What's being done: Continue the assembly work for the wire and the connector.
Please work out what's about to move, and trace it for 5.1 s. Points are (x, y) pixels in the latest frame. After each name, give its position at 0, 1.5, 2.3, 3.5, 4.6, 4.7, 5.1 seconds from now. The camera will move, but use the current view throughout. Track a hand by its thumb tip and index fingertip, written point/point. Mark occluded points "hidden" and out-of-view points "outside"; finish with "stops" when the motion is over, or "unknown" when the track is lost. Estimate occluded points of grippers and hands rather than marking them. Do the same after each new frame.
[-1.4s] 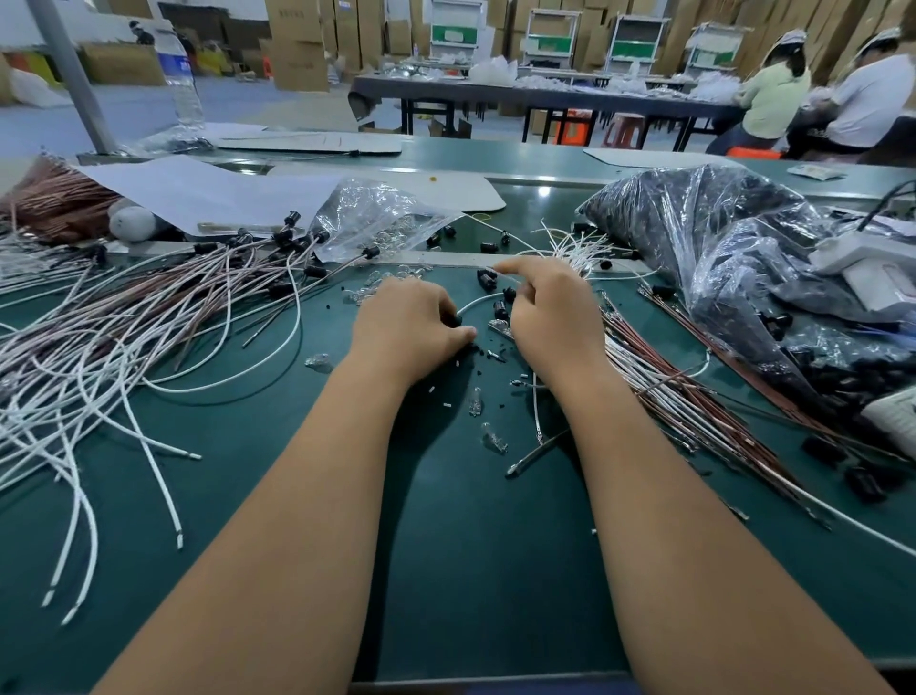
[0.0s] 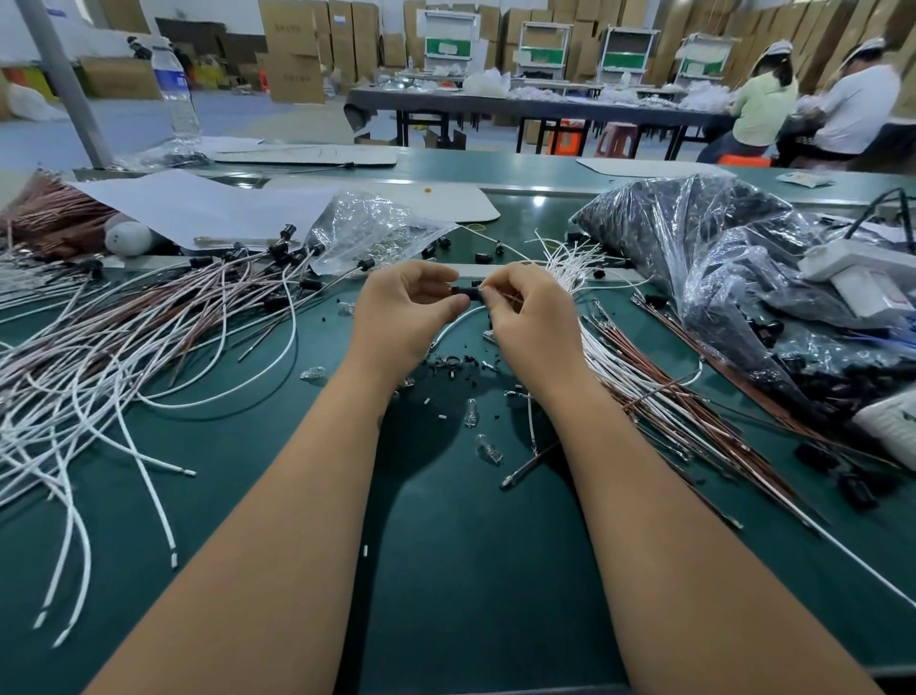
black socket connector: (465, 292) (516, 290) (463, 300) (478, 294) (479, 300) (477, 300) (471, 295)
white wire: (701, 447) (427, 283) (294, 392) (281, 399) (282, 402) (282, 402) (274, 400)
brown wire: (538, 456) (538, 456) (538, 456) (538, 456) (580, 431) (583, 429) (540, 280)
left hand: (466, 302)/(456, 281) (357, 300)/(366, 292) (443, 296)/(451, 295) (467, 295)/(465, 295) (471, 295)/(470, 301) (467, 294)/(468, 300) (456, 291)/(460, 293)
right hand: (488, 287)/(481, 293) (538, 298)/(528, 291) (477, 305)/(478, 289) (493, 287)/(487, 297) unknown

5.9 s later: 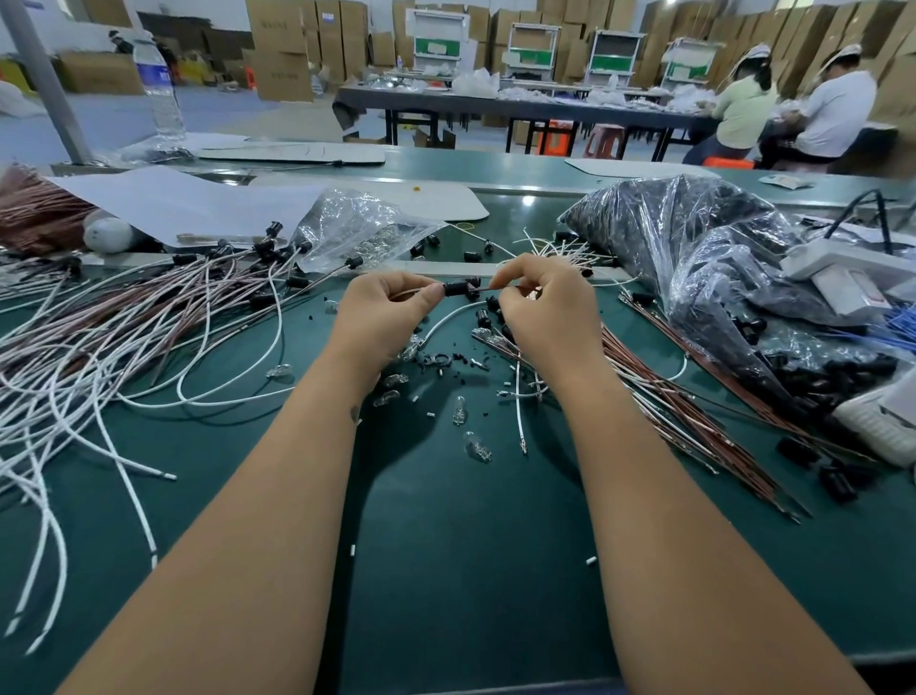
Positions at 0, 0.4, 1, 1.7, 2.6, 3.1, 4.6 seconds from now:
white wire: (250, 397) (259, 396) (257, 400) (258, 412) (256, 416) (257, 419) (247, 421)
brown wire: (490, 289) (480, 294) (439, 294) (317, 347) (321, 353) (323, 355) (300, 366)
left hand: (441, 286)/(444, 289) (447, 288)/(449, 293) (416, 290)/(424, 265) (436, 296)/(439, 296) (444, 298)/(445, 300) stops
right hand: (511, 291)/(486, 289) (481, 296)/(470, 258) (479, 296)/(470, 290) (471, 305)/(475, 275) (485, 280)/(481, 283) (480, 286)/(476, 289) (467, 291)/(467, 277)

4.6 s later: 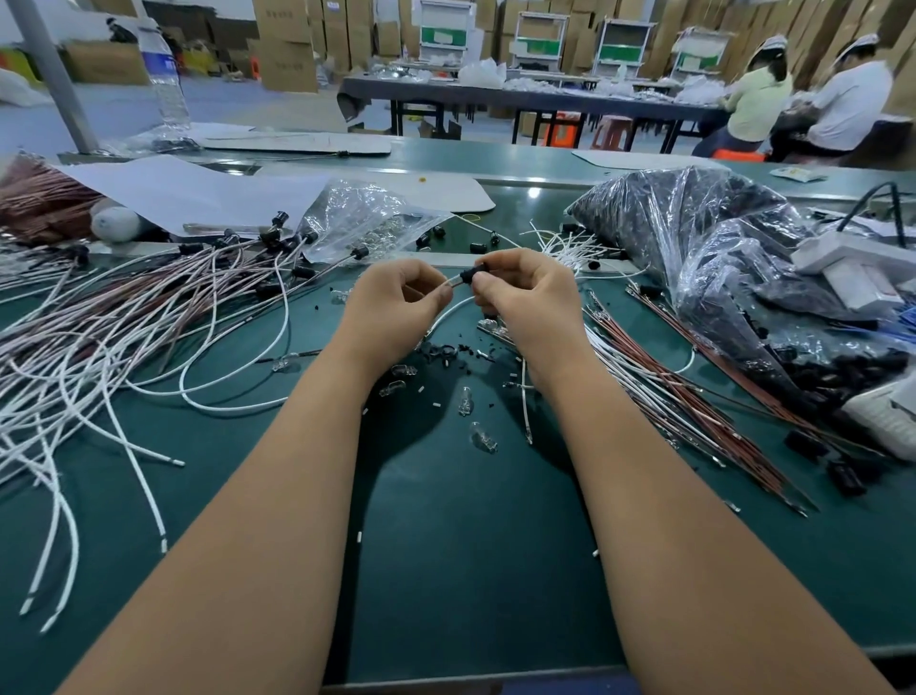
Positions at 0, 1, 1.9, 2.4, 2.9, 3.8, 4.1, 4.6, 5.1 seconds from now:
black socket connector: (469, 275) (471, 269) (452, 283) (458, 288) (462, 286) (468, 292) stops
small clear bulb: hidden hidden (486, 326) (488, 275) (479, 286) (482, 292) (481, 291) (479, 285) (478, 279)
right hand: (474, 281)/(474, 267) (462, 282)/(466, 269) (497, 317)/(487, 311) (502, 281)/(491, 276) (485, 290)/(476, 284) (485, 284)/(485, 293) (485, 285)/(485, 288) (483, 288)/(486, 293) (481, 279)/(483, 288)

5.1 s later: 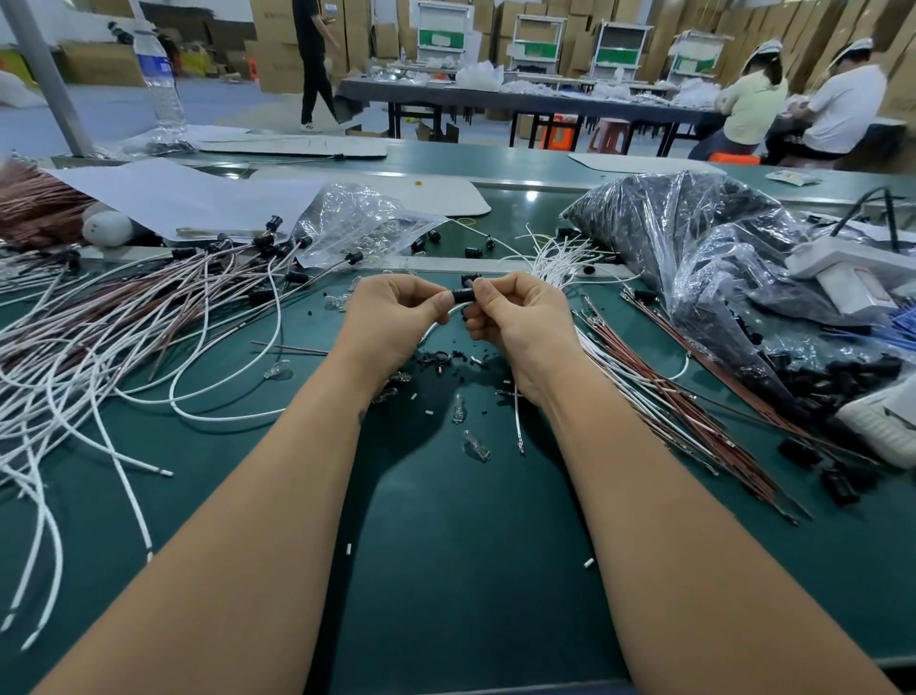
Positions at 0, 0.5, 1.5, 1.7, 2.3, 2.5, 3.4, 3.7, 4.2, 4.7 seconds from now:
white wire: (250, 417) (259, 414) (172, 400) (196, 394) (196, 394) hidden hidden hidden hidden hidden
white wire: hidden hidden hidden hidden hidden (536, 262) (524, 257) (531, 259) (648, 421) (688, 437)
left hand: (452, 294)/(457, 301) (451, 290)/(449, 305) (243, 323)/(211, 280) (285, 306)/(251, 202) (451, 320)/(479, 315) (432, 295)/(456, 248) (420, 273)/(443, 275) (425, 261)/(435, 266) (435, 289)/(457, 290) (446, 296)/(452, 304)
right hand: (475, 285)/(477, 294) (469, 285)/(472, 278) (510, 283)/(502, 263) (565, 283)/(550, 255) (515, 308)/(520, 316) (529, 280)/(522, 286) (601, 263)/(586, 256) (595, 295)/(586, 252) (506, 269)/(491, 269) (475, 291)/(467, 295)

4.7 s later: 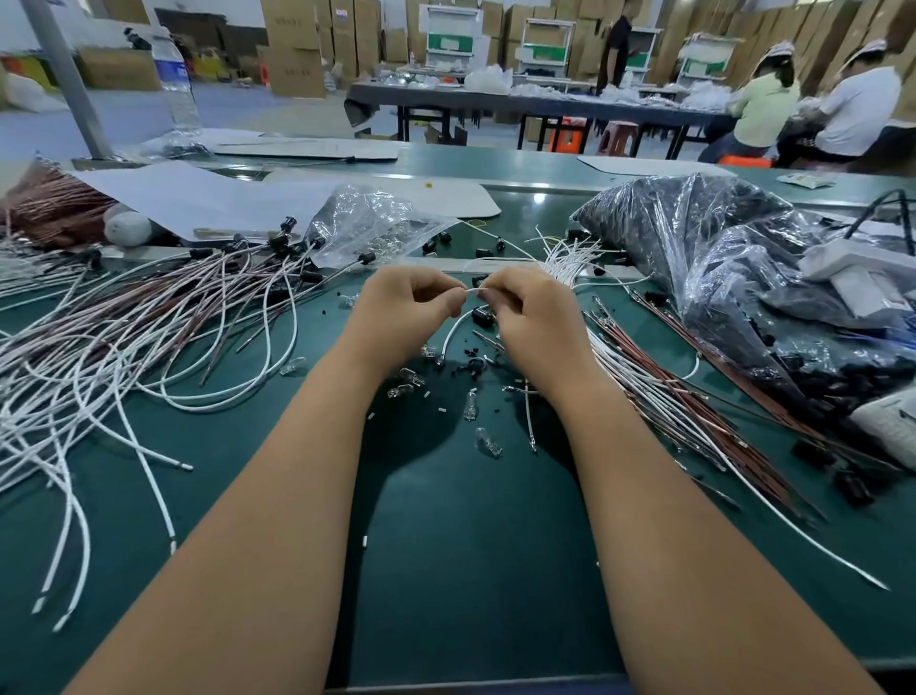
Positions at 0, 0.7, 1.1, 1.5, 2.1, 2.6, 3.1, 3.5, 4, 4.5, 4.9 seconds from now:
white wire: (701, 437) (700, 433) (703, 433) (706, 438) (709, 445) (694, 431) (723, 462) (722, 463) (711, 447) (715, 447) (720, 450)
black socket connector: hidden hidden hidden hidden hidden (452, 256) (459, 280) (460, 278) (456, 277) stops
left hand: (459, 295)/(466, 304) (468, 309)/(463, 328) (452, 293)/(444, 307) (439, 280)/(436, 299) (437, 272)/(449, 257) (454, 276)/(450, 261) (453, 298)/(456, 280) (453, 295)/(456, 281) (452, 294)/(453, 274) (459, 298)/(458, 274) (454, 291)/(450, 276)
right hand: (488, 290)/(480, 295) (501, 291)/(481, 287) (496, 298)/(481, 294) (499, 315)/(481, 316) (487, 266)/(474, 255) (471, 275)/(458, 268) (489, 265)/(484, 261) (488, 265)/(484, 262) (483, 282)/(477, 284) (479, 288)/(470, 298) (480, 298)/(472, 287)

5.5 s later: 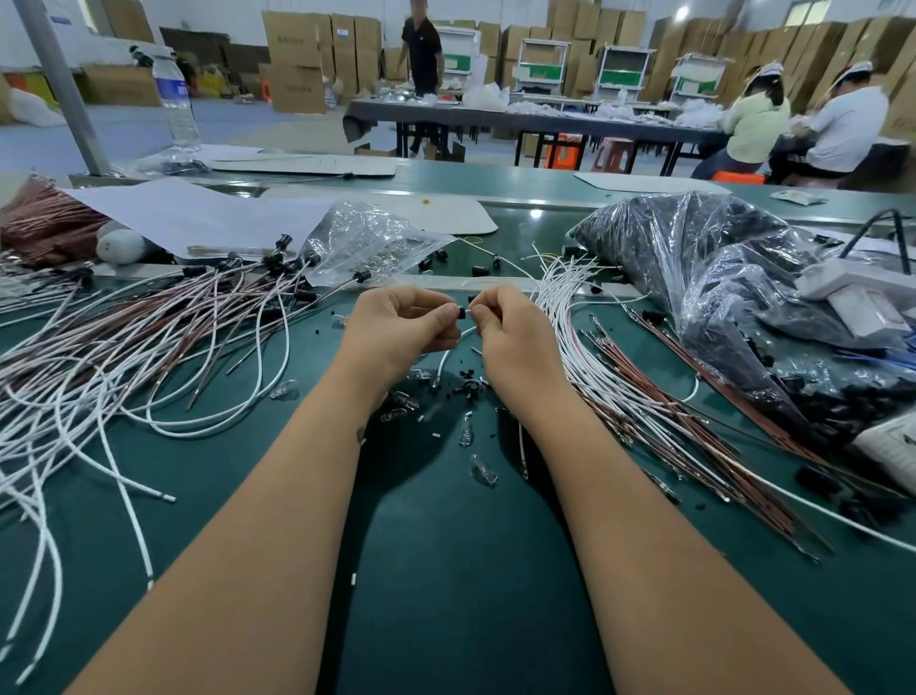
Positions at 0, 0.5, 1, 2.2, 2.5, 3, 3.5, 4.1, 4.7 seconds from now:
white wire: (708, 456) (669, 405) (675, 403) (675, 415) (677, 414) (677, 414) (712, 432) stops
black socket connector: (459, 312) (449, 314) (462, 301) (448, 294) (457, 294) (457, 296) (444, 305) (448, 311) (437, 285)
left hand: (454, 312)/(454, 311) (445, 301)/(448, 317) (459, 312)/(458, 298) (445, 305)/(441, 279) (448, 301)/(448, 285) (452, 303)/(453, 288) (439, 305)/(440, 298) (441, 308)/(444, 301) (437, 285)/(434, 287)
right hand: (476, 303)/(471, 314) (462, 319)/(458, 320) (476, 301)/(472, 316) (480, 305)/(475, 309) (477, 301)/(473, 307) (476, 303)/(468, 310) (585, 269)/(577, 267) (561, 293)/(546, 308) (579, 330)/(569, 335)

